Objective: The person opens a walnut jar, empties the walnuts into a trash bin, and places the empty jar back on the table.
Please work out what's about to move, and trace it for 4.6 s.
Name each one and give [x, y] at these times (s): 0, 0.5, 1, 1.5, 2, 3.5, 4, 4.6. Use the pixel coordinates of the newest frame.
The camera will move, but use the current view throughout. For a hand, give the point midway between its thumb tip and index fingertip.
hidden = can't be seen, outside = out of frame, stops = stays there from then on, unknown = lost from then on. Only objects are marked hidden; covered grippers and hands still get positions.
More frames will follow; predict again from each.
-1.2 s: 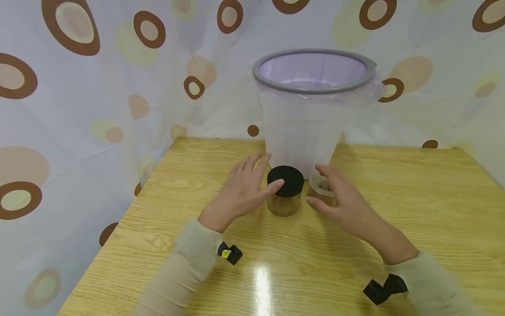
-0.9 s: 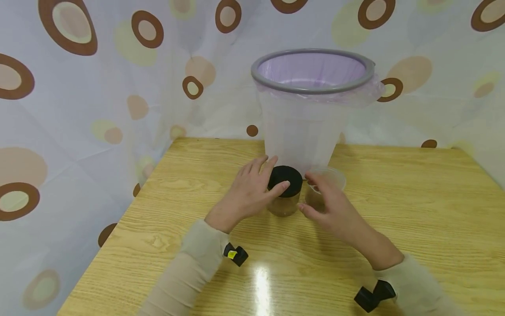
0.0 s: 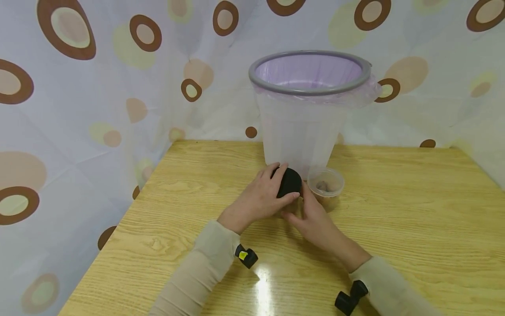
black jar lid: [286, 182] [287, 183] [292, 184] [295, 186] [287, 190] [284, 181] [279, 170] [284, 186]
clear plastic jar: [286, 205] [288, 206] [294, 206] [300, 205] [300, 200] [295, 196] [291, 193] [298, 190]
left hand: [296, 178] [295, 181] [301, 182] [303, 182] [301, 186] [294, 172] [288, 165] [296, 180]
right hand: [290, 192] [289, 190] [293, 190] [297, 189] [295, 191] [294, 187] [293, 182] [298, 185]

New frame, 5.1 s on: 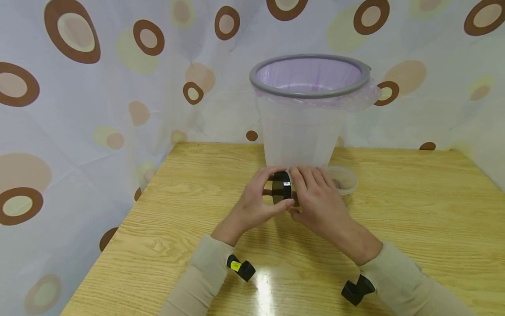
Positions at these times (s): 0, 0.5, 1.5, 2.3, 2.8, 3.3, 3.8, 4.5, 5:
black jar lid: [282, 189] [282, 192] [281, 192] [283, 194] [281, 194] [282, 194] [273, 194] [262, 197] [259, 203]
clear plastic jar: [295, 193] [294, 195] [294, 194] [297, 195] [295, 195] [296, 195] [295, 191] [305, 182] [316, 175]
brown walnuts: hidden hidden hidden hidden hidden hidden [301, 201] [313, 192] [323, 185]
left hand: [294, 184] [291, 180] [291, 184] [294, 192] [290, 186] [292, 192] [285, 190] [274, 192] [271, 199]
right hand: [296, 189] [295, 192] [296, 192] [298, 193] [296, 193] [297, 194] [301, 191] [312, 182] [324, 175]

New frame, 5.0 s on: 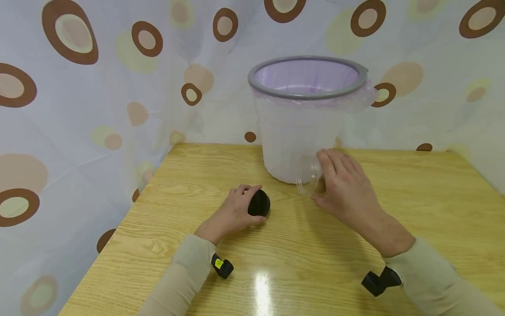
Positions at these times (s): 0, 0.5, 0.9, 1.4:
clear plastic jar: [313, 176] [327, 171] [340, 167] [351, 152]
brown walnuts: [320, 186] [334, 180] [347, 177] [360, 162]
left hand: [269, 200] [268, 204] [267, 188] [262, 148]
right hand: [321, 176] [333, 173] [346, 168] [359, 154]

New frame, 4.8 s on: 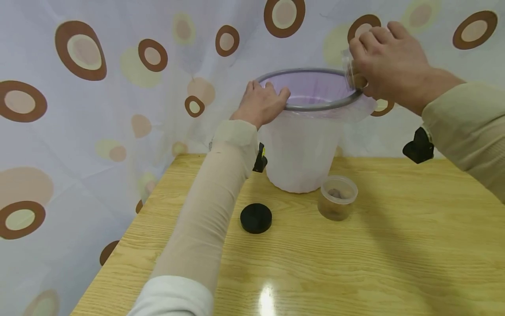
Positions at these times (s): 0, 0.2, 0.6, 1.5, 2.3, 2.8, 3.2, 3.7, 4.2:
clear plastic jar: [357, 68] [355, 68] [351, 70] [350, 70] [360, 71] [367, 81] [358, 94] [346, 126] [331, 159]
right hand: [366, 71] [366, 70] [365, 70] [360, 59] [370, 73] [371, 86] [360, 100] [345, 130] [330, 161]

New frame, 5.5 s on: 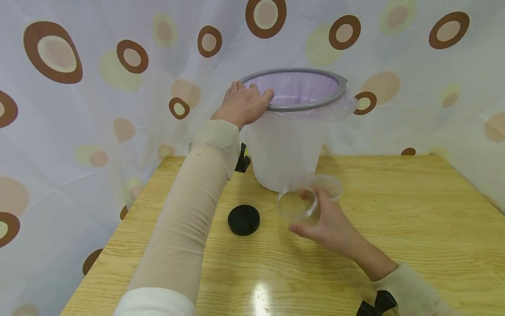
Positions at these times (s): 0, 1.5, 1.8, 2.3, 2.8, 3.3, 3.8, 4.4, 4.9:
clear plastic jar: [298, 209] [299, 226] stops
left hand: [267, 92] [269, 87] [273, 85] [282, 92] [300, 111] [323, 138] [338, 159] [344, 178] [345, 183]
right hand: [300, 206] [309, 217] [318, 217] [341, 207] [345, 200] [347, 198] [349, 198] [346, 197] [335, 195]

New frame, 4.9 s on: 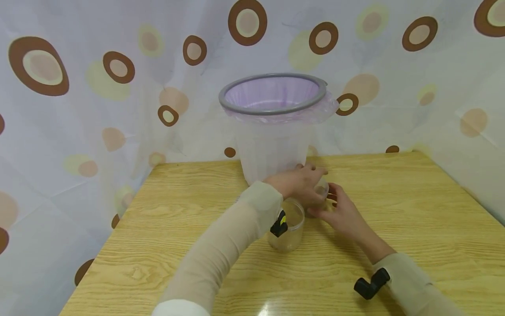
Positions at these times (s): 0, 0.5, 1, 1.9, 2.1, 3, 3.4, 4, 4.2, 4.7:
small translucent lidded tub of nuts: [316, 197] [317, 194] [324, 186] [318, 176] [313, 175] [297, 175] [291, 174] [285, 175] stops
left hand: [329, 182] [326, 190] [330, 182] [323, 170] [318, 171] [303, 170] [297, 161] [288, 165] [289, 169] [285, 167]
right hand: [321, 193] [317, 191] [323, 185] [317, 176] [314, 175] [306, 173] [296, 178] [288, 178] [288, 182] [286, 181]

